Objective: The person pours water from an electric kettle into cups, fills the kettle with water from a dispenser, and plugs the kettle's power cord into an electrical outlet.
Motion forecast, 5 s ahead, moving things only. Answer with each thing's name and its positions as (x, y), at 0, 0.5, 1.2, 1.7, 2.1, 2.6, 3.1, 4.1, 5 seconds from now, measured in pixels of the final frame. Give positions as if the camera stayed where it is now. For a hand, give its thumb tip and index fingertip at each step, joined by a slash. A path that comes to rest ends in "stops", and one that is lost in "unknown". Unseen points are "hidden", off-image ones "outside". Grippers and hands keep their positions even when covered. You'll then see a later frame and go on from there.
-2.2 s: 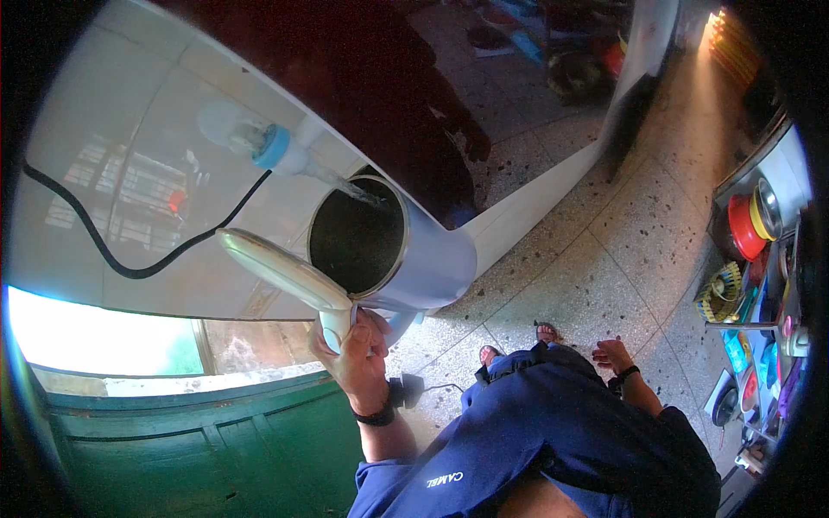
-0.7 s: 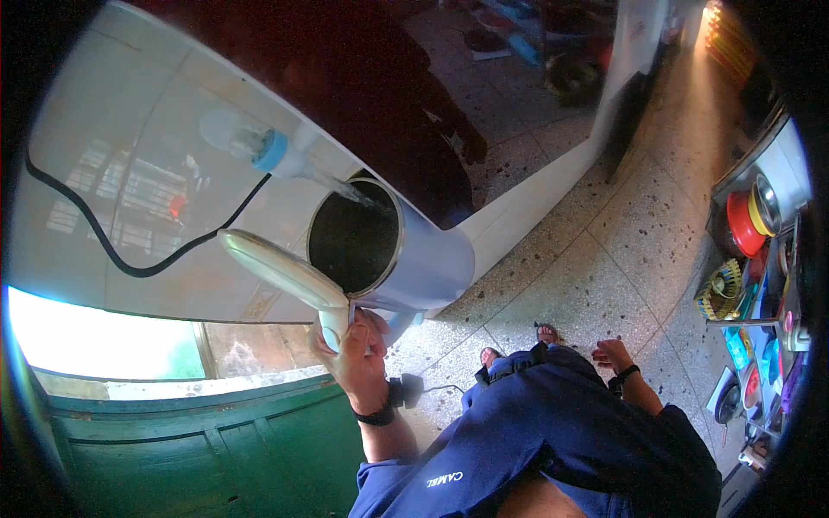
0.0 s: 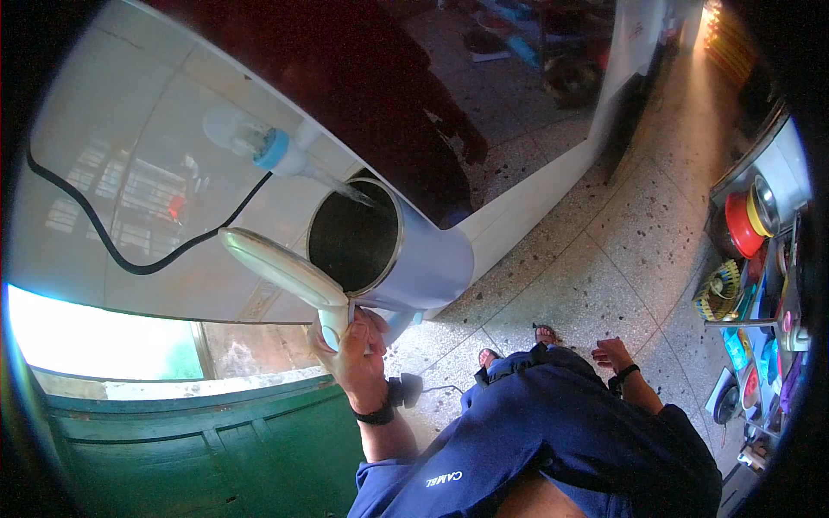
left hand: (353, 319)/(354, 315) (353, 320)/(358, 335) (354, 319)/(358, 337) (354, 321)/(359, 335) (354, 320)/(359, 334) (355, 319)/(356, 311) (354, 316)/(357, 310) (368, 315)/(374, 312) (375, 310)/(380, 308)
right hand: (598, 339)/(598, 342) (598, 341)/(597, 344) (599, 342)/(596, 344) (598, 342)/(597, 345) (598, 342)/(597, 344) (597, 331)/(596, 335) (590, 229)/(587, 207) (227, 221)/(207, 161) (201, 173)/(210, 144)

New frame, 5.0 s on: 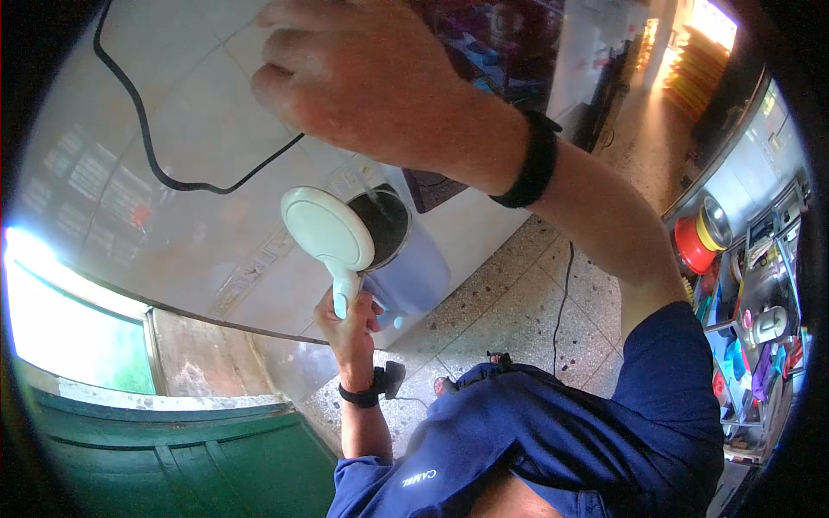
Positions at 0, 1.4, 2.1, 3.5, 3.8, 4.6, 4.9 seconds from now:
white electric kettle with hinged lid: (386, 253) (373, 299) (383, 431) outside outside outside outside
left hand: (362, 290)/(366, 290) (348, 349)/(352, 345) (409, 487)/(404, 486) outside outside outside outside
right hand: (298, 88)/(308, 73) (450, 266)/(446, 253) (372, 398)/(375, 409) outside outside outside outside

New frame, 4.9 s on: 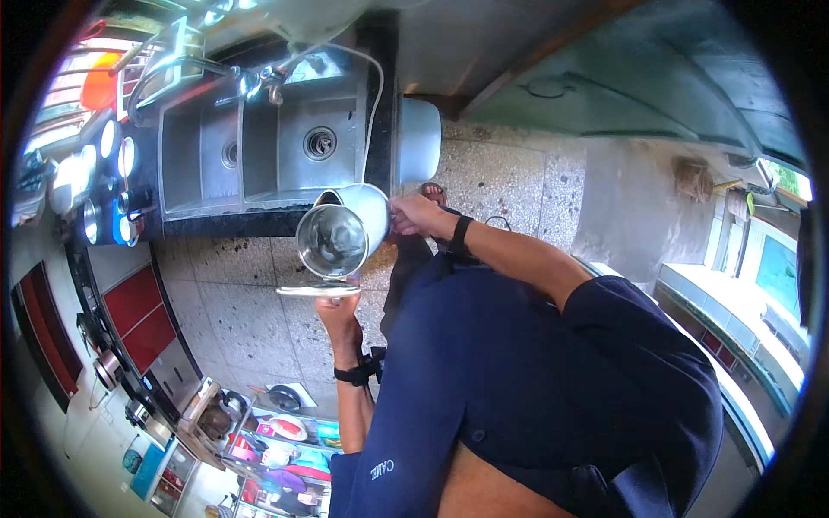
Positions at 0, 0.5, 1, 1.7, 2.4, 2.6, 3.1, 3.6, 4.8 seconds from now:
white power cord with plug: (381, 80) (381, 80) (377, 95) (355, 28) (444, 84) (473, 66) (490, 73) (506, 57) (469, 24)
left hand: (356, 283)/(351, 275) (356, 281)/(351, 276) (359, 281)/(351, 270) (313, 276)/(296, 246) (307, 251)/(302, 237) (284, 266)/(307, 252) (329, 263)/(340, 255) (336, 268)/(344, 259) (352, 270)/(349, 257)
right hand: (393, 195)/(390, 211) (386, 172)/(391, 180) (305, 47)/(311, 36) (338, 25)/(340, 27) (460, 77)/(447, 75) (510, 19)/(479, 36) (551, 1)/(527, 3) outside outside

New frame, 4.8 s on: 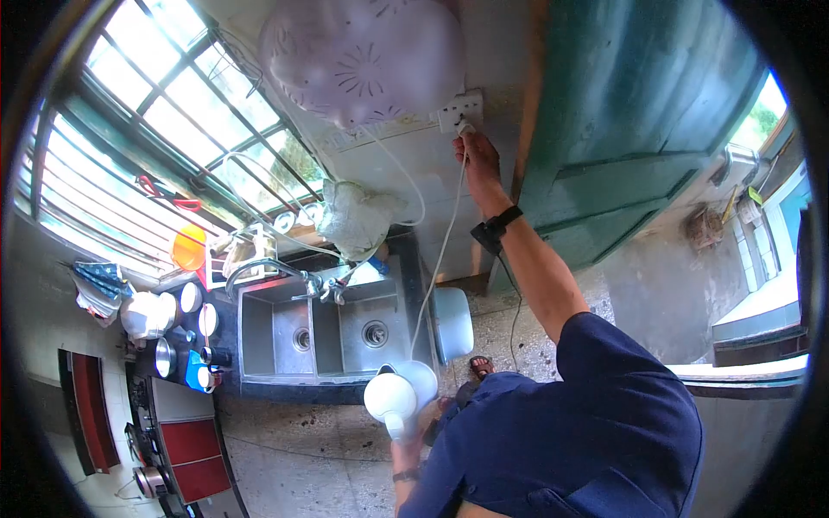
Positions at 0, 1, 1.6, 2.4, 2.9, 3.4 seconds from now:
white electric kettle with hinged lid: (399, 394) (399, 394) (401, 388) (406, 383) (410, 374) (410, 374)
white power cord with plug: (449, 231) (443, 244) (433, 269) stops
left hand: (409, 426)/(407, 419) (404, 421)/(412, 415) (414, 414)/(417, 406) (417, 413)/(413, 404) (418, 422)/(419, 421) (357, 500)/(364, 495)
right hand: (467, 131)/(460, 132) (465, 127)/(460, 138) (478, 175)/(477, 168) (484, 327)/(482, 328) (488, 375)/(490, 377) (448, 461)/(455, 459)

